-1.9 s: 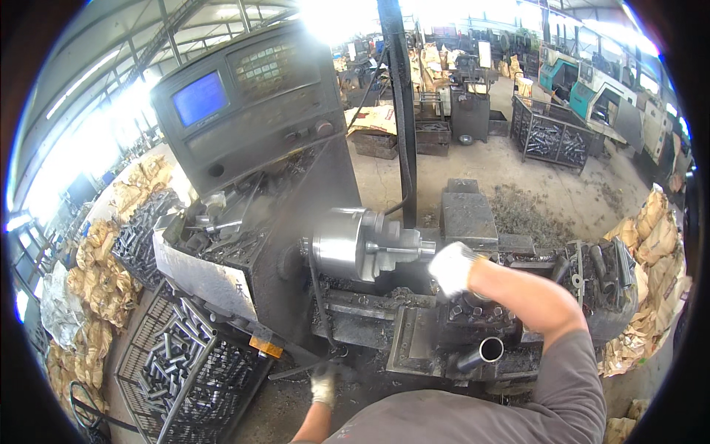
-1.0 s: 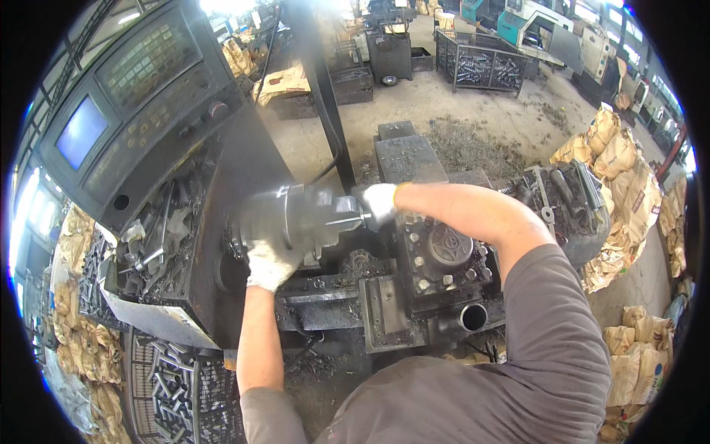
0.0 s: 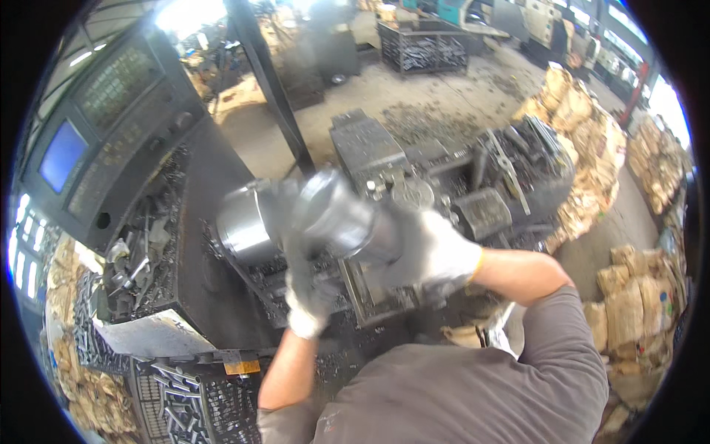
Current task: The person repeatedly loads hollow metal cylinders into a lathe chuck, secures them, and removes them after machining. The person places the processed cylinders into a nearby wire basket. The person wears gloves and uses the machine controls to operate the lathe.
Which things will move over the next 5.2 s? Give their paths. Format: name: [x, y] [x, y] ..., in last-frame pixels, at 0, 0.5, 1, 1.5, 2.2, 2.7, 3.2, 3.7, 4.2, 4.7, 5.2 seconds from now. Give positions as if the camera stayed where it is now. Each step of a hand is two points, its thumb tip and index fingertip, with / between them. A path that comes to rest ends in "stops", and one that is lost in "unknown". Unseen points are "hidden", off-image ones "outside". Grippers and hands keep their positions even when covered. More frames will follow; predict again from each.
hollow steel tube: [346, 220] [382, 299] [532, 330] hidden hidden hidden hidden hidden hidden hidden hidden
hollow steel tube: [443, 272] [443, 272] [443, 272] [370, 337] [308, 213] [338, 194] [338, 188] [334, 190] [334, 190] hidden hidden
split metal sleeve half: [349, 205] [369, 256] [383, 292] [368, 298] [317, 208] [317, 189] [312, 188] [312, 188] hidden hidden hidden
split metal sleeve half: [337, 234] [363, 309] [344, 321] [351, 339] [302, 229] [321, 202] [318, 205] [318, 205] hidden hidden hidden
left hand: [333, 267]/[301, 228] [352, 288]/[366, 282] [324, 292]/[358, 286] [338, 304]/[373, 305] [291, 262]/[286, 226] [268, 380]/[270, 376] [245, 382]/[254, 379] [205, 283]/[182, 267] [244, 204]/[231, 186] outside [585, 419]/[591, 417]
right hand: [372, 275]/[373, 211] [394, 330]/[402, 325] [533, 319]/[544, 301] [390, 332]/[370, 307] [325, 250]/[322, 209] [356, 209]/[349, 194] [343, 201]/[339, 185] [404, 282]/[382, 259] [419, 304]/[400, 289] outside outside

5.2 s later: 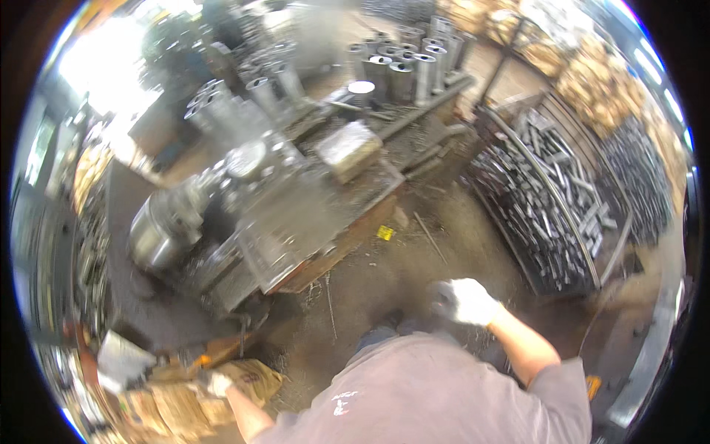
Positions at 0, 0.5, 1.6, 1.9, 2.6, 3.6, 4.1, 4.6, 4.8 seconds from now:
hollow steel tube: hidden hidden hidden [546, 142] [381, 217] [243, 237] [222, 239] stops
hollow steel tube: hidden hidden [528, 165] [544, 150] [425, 189] [216, 120] stops
steel lathe chuck: [164, 228] [164, 228] [164, 228] [164, 228] [164, 228] [164, 228] [154, 245] stops
left hand: [207, 373]/[200, 372] [335, 277]/[338, 281] [516, 156]/[516, 155] [517, 158]/[517, 155] [396, 225]/[376, 215] [281, 245]/[260, 233] [168, 247]/[139, 241] [164, 240]/[137, 235] [164, 240]/[139, 235]
right hand: [434, 307]/[431, 290] [484, 232]/[480, 222] [532, 172]/[528, 175] [550, 161]/[548, 162] [441, 166]/[433, 175] [244, 203]/[234, 195] [165, 134]/[167, 126] [222, 198]/[232, 190] [240, 186]/[238, 175]

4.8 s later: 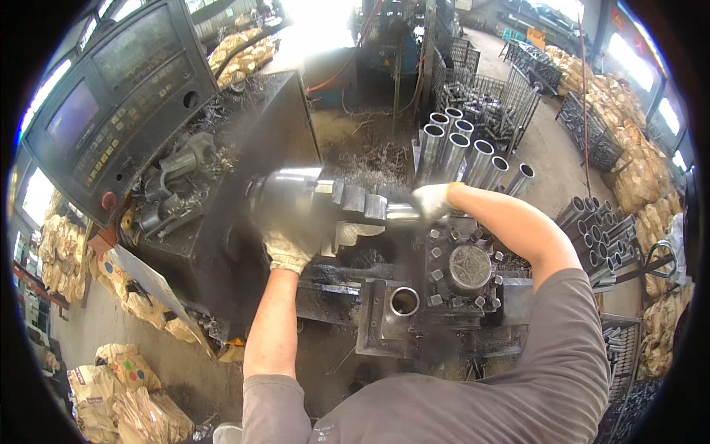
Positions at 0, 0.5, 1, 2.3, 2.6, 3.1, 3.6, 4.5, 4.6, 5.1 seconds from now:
hollow steel tube: [399, 307] [399, 307] [399, 307] [375, 324] [383, 232] [390, 214] [397, 209] [403, 208] stops
hollow steel tube: [404, 211] [348, 336] [391, 359] [464, 343] [464, 343] [464, 343] [464, 343] [464, 343] [464, 343] [456, 352]
split metal sleeve half: [377, 208] [369, 321] [377, 321] [377, 306] [389, 224] [370, 207] [380, 206] [380, 206] [380, 206] hidden
split metal sleeve half: hidden [361, 334] [349, 353] [359, 316] [383, 243] hidden hidden hidden hidden hidden
left hand: [317, 218]/[294, 187] [370, 333]/[356, 297] [330, 326]/[357, 328] [325, 295]/[361, 284] [369, 259]/[364, 244] [243, 346]/[255, 347] [220, 339]/[227, 349] [151, 189]/[131, 165] [203, 285]/[200, 266] outside
right hand: [422, 235]/[424, 218] [378, 355]/[390, 313] [388, 379]/[389, 367] [360, 336]/[382, 319] [403, 257]/[396, 209] [404, 238]/[405, 222] [396, 233]/[397, 205] [524, 345]/[526, 321] [525, 343]/[526, 322] [455, 351]/[454, 327]

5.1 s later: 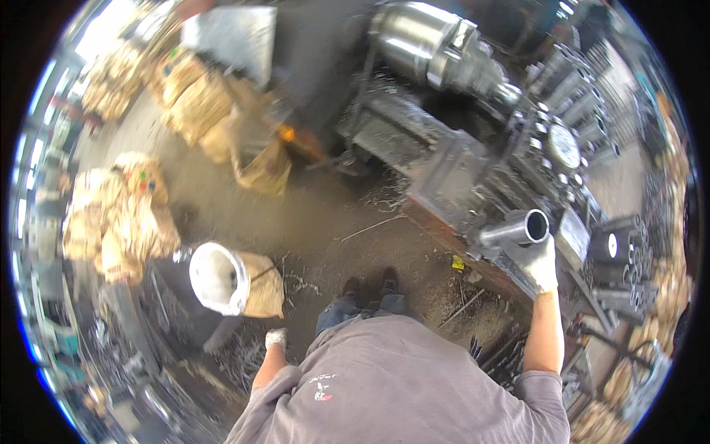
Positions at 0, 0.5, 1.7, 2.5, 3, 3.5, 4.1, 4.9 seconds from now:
hollow steel tube: [515, 231] [246, 330] [198, 440] stops
left hand: [287, 332]/[285, 333] [304, 375]/[308, 373] outside outside outside outside outside outside
right hand: [500, 244]/[510, 219] [273, 321]/[253, 308] [188, 423]/[187, 425] outside outside outside [259, 429]/[255, 420] [207, 431]/[196, 427]

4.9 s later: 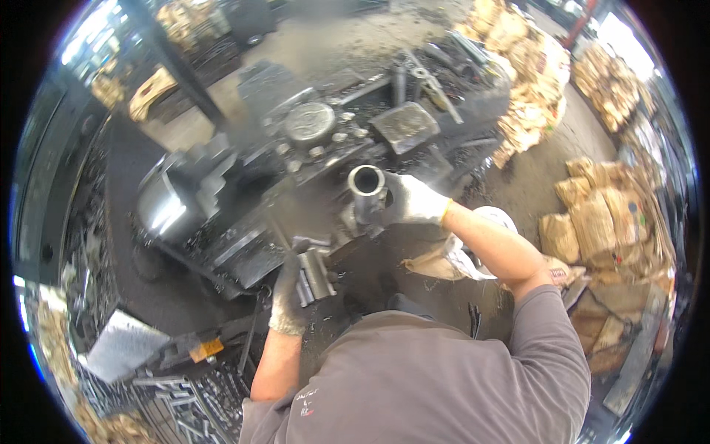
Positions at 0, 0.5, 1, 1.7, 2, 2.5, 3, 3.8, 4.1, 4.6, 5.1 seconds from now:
hollow steel tube: [367, 196] [269, 282] [237, 216] [249, 145] [250, 146] [226, 144] [226, 144] hidden hidden hidden hidden
split metal sleeve half: [314, 241] [314, 236] [249, 208] [244, 146] [229, 152] [208, 150] [208, 150] hidden hidden hidden hidden
split metal sleeve half: [314, 277] [264, 286] [251, 233] [251, 156] [238, 168] [218, 165] [218, 165] hidden hidden hidden hidden
left hand: [285, 254]/[313, 248] [237, 258]/[265, 254] [256, 212]/[269, 207] [253, 348]/[256, 348] [222, 375]/[232, 366] [222, 368]/[225, 367] [94, 173]/[69, 166] [446, 416]/[450, 412] [500, 377]/[495, 376] [569, 342]/[578, 336] [581, 334]/[579, 329]
right hand: [372, 217]/[368, 184] [323, 243]/[316, 225] [266, 257]/[252, 216] [274, 153]/[259, 142] [274, 149]/[265, 134] [239, 137]/[229, 120] [344, 224]/[318, 202] [333, 393]/[314, 399] outside outside outside

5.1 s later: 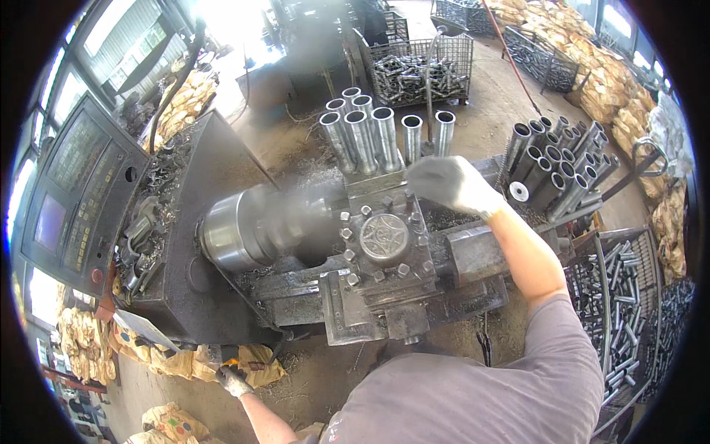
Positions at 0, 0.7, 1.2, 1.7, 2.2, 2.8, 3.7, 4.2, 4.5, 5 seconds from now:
hollow steel tube: [325, 206] [325, 206] [321, 207] [318, 208] [334, 196] [322, 346] [405, 319] stops
hollow steel tube: [386, 139] [389, 137] [254, 189] [251, 268] [338, 299] [345, 289] [317, 280] [279, 330] [323, 322] [323, 174]
split metal sleeve half: hidden hidden hidden [290, 212] [321, 195] [323, 337] [344, 302] [326, 314] [330, 305] [327, 165]
split metal sleeve half: hidden hidden hidden hidden [337, 204] [326, 341] [342, 328] [278, 335] [322, 315] [327, 185]
left hand: [219, 364]/[221, 363] [267, 346]/[269, 345] [276, 203]/[255, 182] [281, 252]/[268, 246] [360, 301]/[345, 286] [328, 324]/[335, 315] [339, 278]/[315, 260] [245, 310]/[273, 297] [271, 306]/[269, 257] [250, 232]/[227, 200]
right hand: [416, 188]/[409, 176] [385, 120]/[389, 106] [279, 205]/[264, 179] [332, 226]/[330, 210] [365, 201]/[359, 185] [331, 355]/[334, 343] [420, 350]/[422, 332] [320, 327]/[334, 314] [313, 360]/[330, 321] [357, 172]/[341, 153]

